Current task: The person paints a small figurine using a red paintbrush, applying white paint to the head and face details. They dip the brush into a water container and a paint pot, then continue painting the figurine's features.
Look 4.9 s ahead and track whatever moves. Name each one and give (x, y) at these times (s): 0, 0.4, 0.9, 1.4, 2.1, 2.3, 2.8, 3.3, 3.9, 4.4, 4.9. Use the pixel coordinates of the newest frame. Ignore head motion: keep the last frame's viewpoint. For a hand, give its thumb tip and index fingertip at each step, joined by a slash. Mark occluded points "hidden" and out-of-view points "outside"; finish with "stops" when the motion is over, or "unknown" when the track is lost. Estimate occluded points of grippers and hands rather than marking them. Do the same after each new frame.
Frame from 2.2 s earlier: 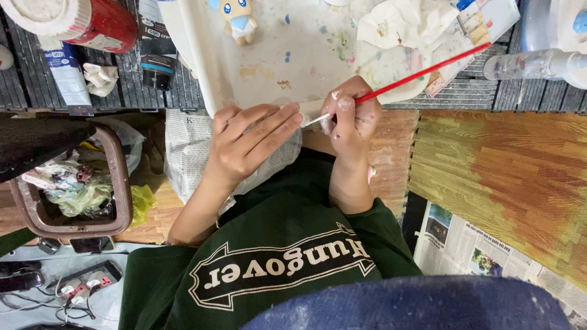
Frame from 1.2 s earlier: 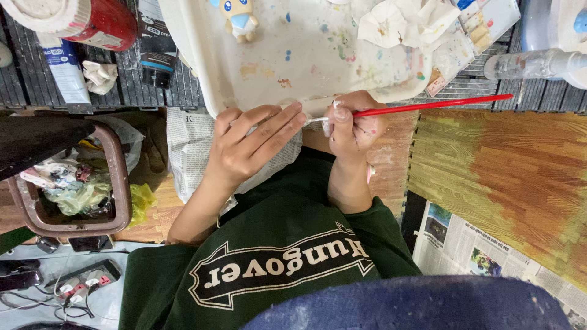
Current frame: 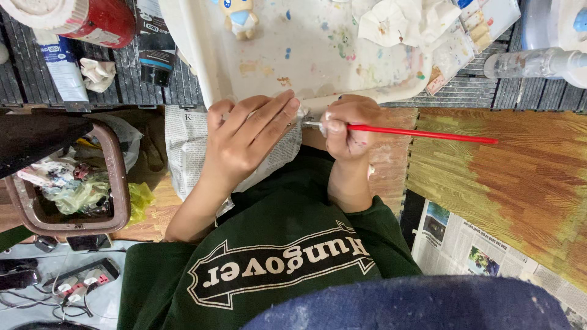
red paintbrush: (400, 132) (396, 137) (388, 126) (384, 138) (380, 138) (387, 132) (379, 132) (389, 127) stops
small beige and white figurine: (295, 116) (293, 114) (284, 109) stops
left hand: (288, 118)/(292, 100) (288, 119)/(292, 98) (291, 121)/(279, 83) stops
right hand: (330, 117)/(328, 116) (327, 114)/(328, 113) (352, 107)/(355, 97) (329, 115)/(328, 107) (335, 117)/(329, 106) (336, 114)/(326, 107) (333, 113)/(325, 102) (337, 110)/(327, 108) (334, 113)/(324, 111) (336, 115)/(325, 109) (339, 113)/(327, 109)

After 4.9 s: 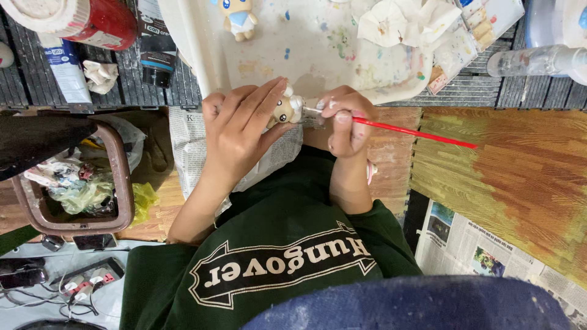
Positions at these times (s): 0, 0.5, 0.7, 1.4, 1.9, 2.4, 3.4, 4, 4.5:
red paintbrush: (389, 127) (391, 126) (402, 123) (397, 90) (399, 97) (406, 100) (376, 128) (384, 160) (378, 162)
small beige and white figurine: (285, 110) (285, 111) (287, 111) (297, 119) (296, 121) (298, 121) (281, 129) (283, 125) (282, 123)
left hand: (293, 122)/(281, 83) (291, 123)/(281, 86) (290, 124)/(281, 92) (283, 120)/(293, 109) (286, 126)/(293, 111) (285, 124)/(292, 111) (295, 144)/(273, 104) (291, 141)/(279, 100) (289, 139)/(277, 98)
right hand: (342, 112)/(330, 109) (342, 110)/(332, 107) (366, 111)/(355, 105) (340, 99)/(337, 97) (335, 100)/(330, 99) (350, 99)/(341, 100) (311, 133)/(330, 119) (340, 137)/(341, 129) (337, 138)/(335, 132)

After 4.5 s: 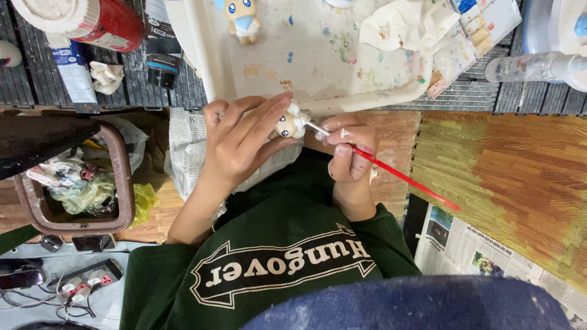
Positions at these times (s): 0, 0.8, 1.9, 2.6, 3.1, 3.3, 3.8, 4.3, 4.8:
red paintbrush: (381, 164) (342, 140) (362, 120) (486, 122) (477, 108) (476, 107) (488, 124) (392, 175) (384, 169)
small beige and white figurine: (287, 125) (287, 126) (296, 149) (295, 136) (297, 136) (299, 135) (303, 133) stops
left hand: (293, 140)/(283, 99) (297, 144)/(285, 97) (274, 142)/(307, 130) (278, 133)/(300, 120) (281, 134)/(301, 120) (283, 133)/(302, 120) (289, 131)/(306, 120) (292, 137)/(309, 119) (290, 137)/(306, 117)
right hand: (341, 140)/(339, 134) (319, 123)/(326, 110) (321, 101)/(350, 92) (482, 102)/(478, 103) (471, 91)/(468, 95) (471, 92)/(467, 94) (478, 102)/(480, 104) (348, 155)/(363, 146) (340, 145)/(348, 138)

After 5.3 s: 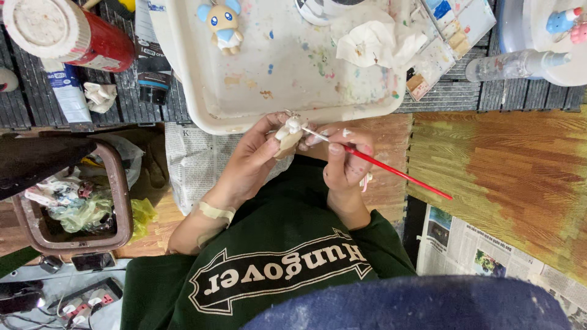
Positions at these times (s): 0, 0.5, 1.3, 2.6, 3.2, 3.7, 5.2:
left hand: (275, 140)/(291, 119) (280, 142)/(292, 120) (288, 142)/(295, 121) (283, 142)/(292, 119) (279, 142)/(293, 123) (276, 141)/(293, 119) (271, 139)/(290, 121)

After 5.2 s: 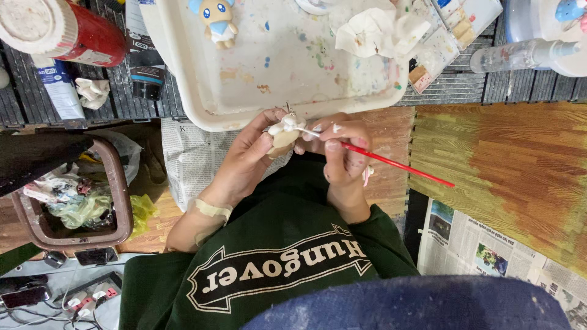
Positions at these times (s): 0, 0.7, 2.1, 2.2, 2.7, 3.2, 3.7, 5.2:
red paintbrush: (375, 157) (368, 170) (366, 173) (362, 174) (368, 169) (366, 178) (359, 177) (379, 150)
left hand: (268, 137)/(287, 117) (272, 143)/(291, 120) (271, 140)/(290, 118) (270, 141)/(291, 119) (271, 139)/(290, 118) (273, 143)/(291, 119) stops
right hand: (330, 138)/(331, 131) (325, 150)/(327, 142) (324, 150)/(332, 146) (322, 150)/(329, 146) (326, 145)/(334, 138) (324, 150)/(334, 145) (321, 149)/(330, 144) (333, 136)/(342, 130)

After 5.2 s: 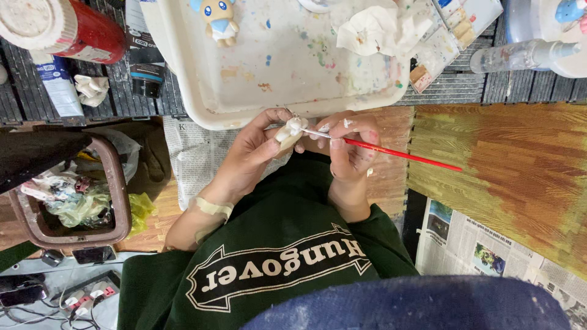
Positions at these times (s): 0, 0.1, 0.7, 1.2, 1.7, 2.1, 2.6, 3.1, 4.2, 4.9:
red paintbrush: (381, 149) (382, 150) (381, 137) (390, 140) (381, 147) (376, 152) (373, 162) (370, 170) (375, 162) (369, 168)
left hand: (276, 141)/(293, 118) (277, 142)/(292, 118) (278, 142)/(292, 118) (272, 138)/(289, 117) (258, 123)/(296, 122) stops
right hand: (334, 134)/(343, 128) (335, 135)/(344, 128) (339, 127)/(347, 119) (353, 127)/(361, 116) (335, 140)/(340, 131) (332, 136)/(330, 131) (328, 140)/(328, 134) (326, 144)/(324, 141) (331, 141)/(333, 135) (323, 140)/(333, 133)

